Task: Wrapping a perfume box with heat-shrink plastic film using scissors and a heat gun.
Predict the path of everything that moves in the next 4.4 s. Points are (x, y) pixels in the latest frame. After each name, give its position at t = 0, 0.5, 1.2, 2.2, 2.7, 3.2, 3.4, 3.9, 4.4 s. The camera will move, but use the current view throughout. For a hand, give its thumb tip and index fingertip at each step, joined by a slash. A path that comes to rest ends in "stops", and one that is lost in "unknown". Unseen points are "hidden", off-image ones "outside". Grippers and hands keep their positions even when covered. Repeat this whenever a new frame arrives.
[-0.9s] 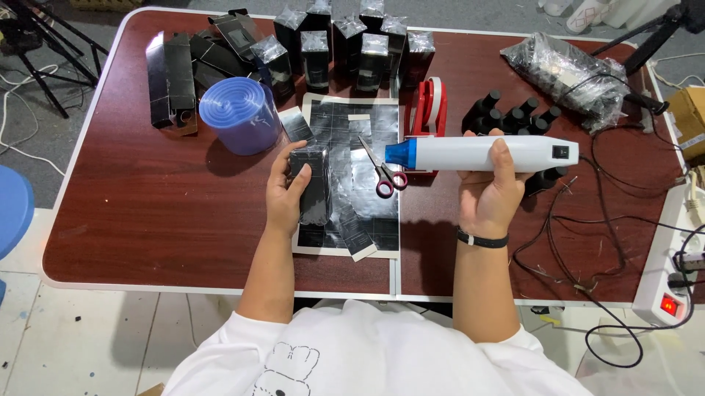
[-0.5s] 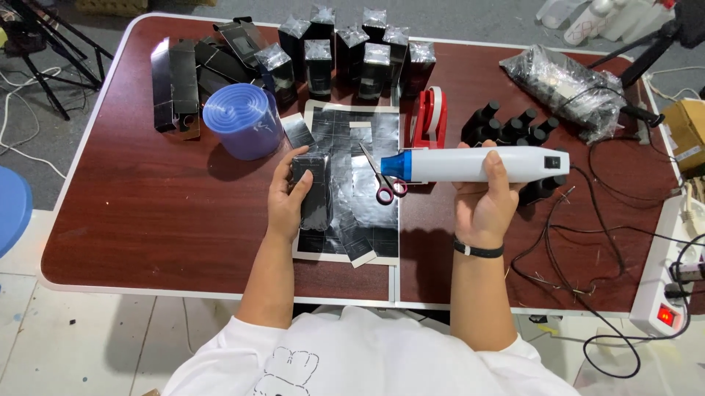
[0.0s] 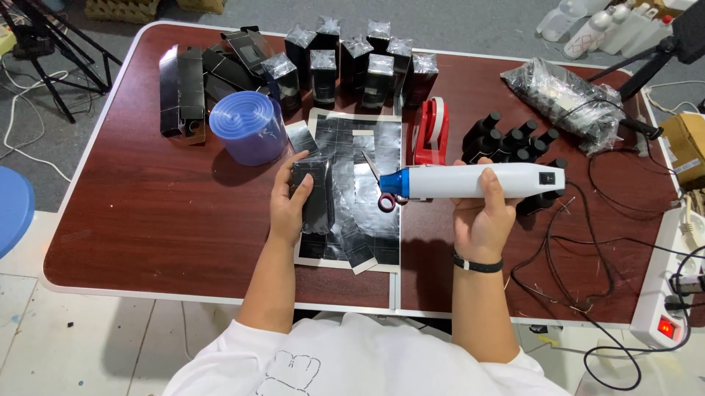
white and blue heat gun: (473, 181) (468, 196) (479, 198) (474, 193) (495, 196) (480, 199) (472, 200) (470, 203) (463, 203)
film-wrapped black perfume box: (314, 195) (311, 191) (311, 191) (309, 191) (309, 183) (299, 178) (300, 178) (300, 180) (305, 180)
left hand: (307, 174)/(303, 151) (306, 170)/(300, 147) (304, 169)/(299, 147) (306, 169)/(293, 148) (293, 173)/(285, 166) (292, 163)/(281, 155) (294, 163)/(284, 156) (293, 165)/(282, 158) (299, 165)/(287, 158)
right hand: (487, 174)/(513, 169) (478, 187)/(507, 182) (486, 187)/(518, 186) (482, 181)/(513, 172) (506, 189)/(541, 186) (495, 191)/(520, 187) (490, 192)/(511, 188) (481, 195)/(509, 190) (469, 196)/(500, 188)

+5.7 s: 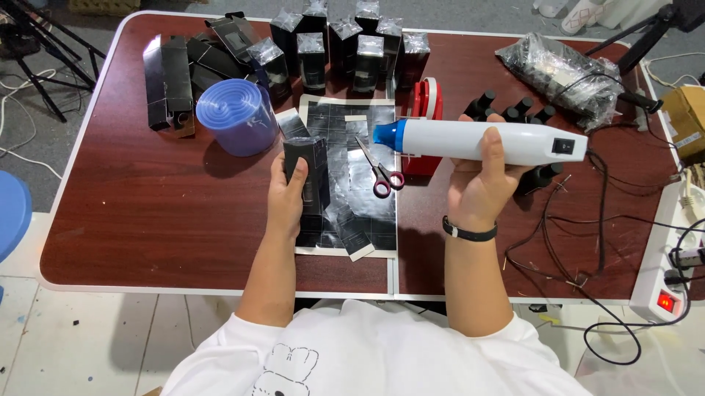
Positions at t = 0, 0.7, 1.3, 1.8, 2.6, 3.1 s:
white and blue heat gun: (480, 141) (472, 150) (464, 179) (498, 209) (508, 215) (501, 209)
film-wrapped black perfume box: (308, 177) (310, 177) (301, 170) (304, 174) (312, 172) (329, 168)
left hand: (300, 158)/(296, 152) (300, 157)/(298, 152) (291, 154)/(282, 147) (294, 156)/(287, 150) (287, 161)/(306, 151) (305, 153)/(336, 150)
right hand: (491, 135)/(533, 133) (477, 142)/(523, 140) (471, 167)/(498, 158) (561, 195)/(531, 190) (495, 194)/(563, 217) (502, 203)/(557, 212)

